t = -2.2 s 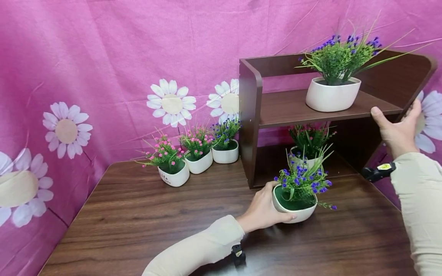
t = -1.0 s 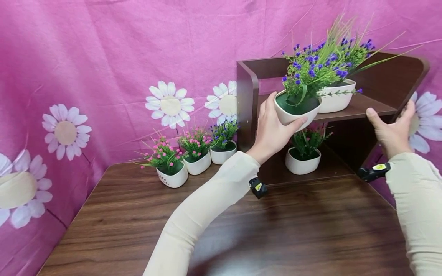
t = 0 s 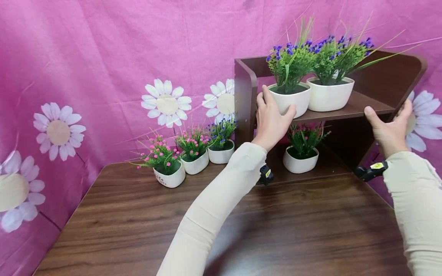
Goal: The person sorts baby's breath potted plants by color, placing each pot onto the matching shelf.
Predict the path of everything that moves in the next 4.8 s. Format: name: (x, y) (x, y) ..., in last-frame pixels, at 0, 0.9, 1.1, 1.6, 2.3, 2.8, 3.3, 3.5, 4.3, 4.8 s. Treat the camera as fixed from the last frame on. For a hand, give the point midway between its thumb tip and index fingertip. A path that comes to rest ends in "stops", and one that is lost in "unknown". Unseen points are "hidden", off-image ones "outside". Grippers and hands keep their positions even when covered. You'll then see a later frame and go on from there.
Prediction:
purple flowers in white pot: (290, 84) (295, 83) (300, 81) (310, 78) (316, 78) stops
purple flowers with long grass in white pot: (331, 76) (337, 75) (342, 75) (353, 72) (359, 71) stops
left hand: (285, 91) (289, 97) (294, 100) (304, 109) (310, 112) (313, 111) (294, 126) (279, 137) (193, 183) (162, 178)

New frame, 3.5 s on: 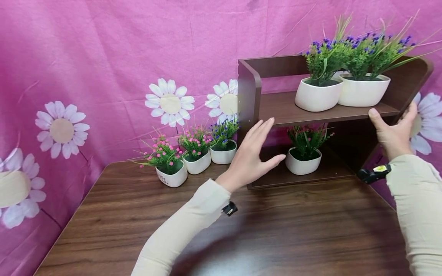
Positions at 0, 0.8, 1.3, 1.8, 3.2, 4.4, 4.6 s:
pink flowers in white 'Life' pot: (170, 163) (170, 163) (170, 163) (170, 164) (187, 175) (275, 192) (280, 187)
left hand: (284, 138) (195, 183) (165, 177) (170, 169) (190, 181) (274, 198) (280, 190)

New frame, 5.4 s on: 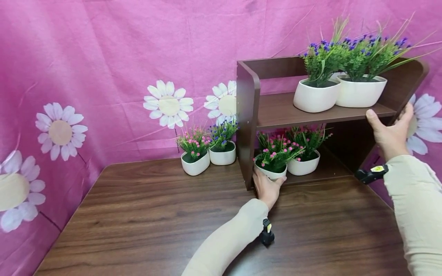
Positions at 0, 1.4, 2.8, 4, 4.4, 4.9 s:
pink flowers in white 'Life' pot: (273, 160) (276, 158) (281, 156) (299, 153) (304, 153) (304, 153)
pink flowers in white pot: (305, 151) (305, 151) (310, 150) (325, 146) (329, 145) (330, 145)
left hand: (276, 169) (273, 167) (279, 171) (303, 172) stops

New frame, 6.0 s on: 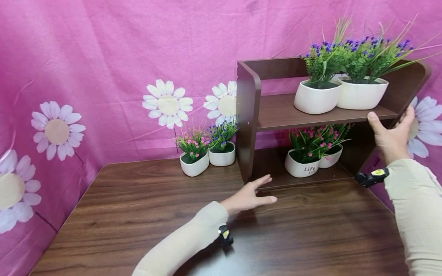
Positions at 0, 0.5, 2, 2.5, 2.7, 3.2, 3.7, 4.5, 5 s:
pink flowers in white pot: (194, 154) (194, 154) (193, 155) (190, 166) (192, 171) (212, 185) (251, 193) (284, 181) (281, 168)
left hand: (279, 187) (224, 179) (191, 162) (187, 173) (188, 178) (207, 192) (244, 199) (278, 185) (277, 174)

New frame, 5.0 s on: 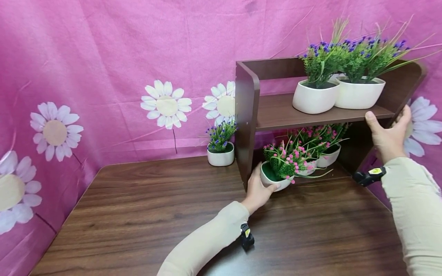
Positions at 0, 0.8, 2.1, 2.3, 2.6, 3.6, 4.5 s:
pink flowers in white pot: (280, 168) (272, 158) stops
left hand: (276, 173) (267, 166) (270, 185) (268, 187) (262, 192) (215, 172) (215, 153)

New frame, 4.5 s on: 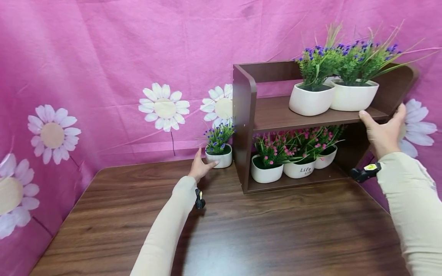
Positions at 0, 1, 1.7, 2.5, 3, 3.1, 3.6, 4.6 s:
purple flowers in white pot: (219, 147) (221, 151) (222, 153) (213, 160) (210, 175) (213, 178) (236, 184) (301, 147)
left hand: (213, 155) (216, 161) (219, 160) (209, 166) (205, 181) (206, 184) (227, 190) (283, 151)

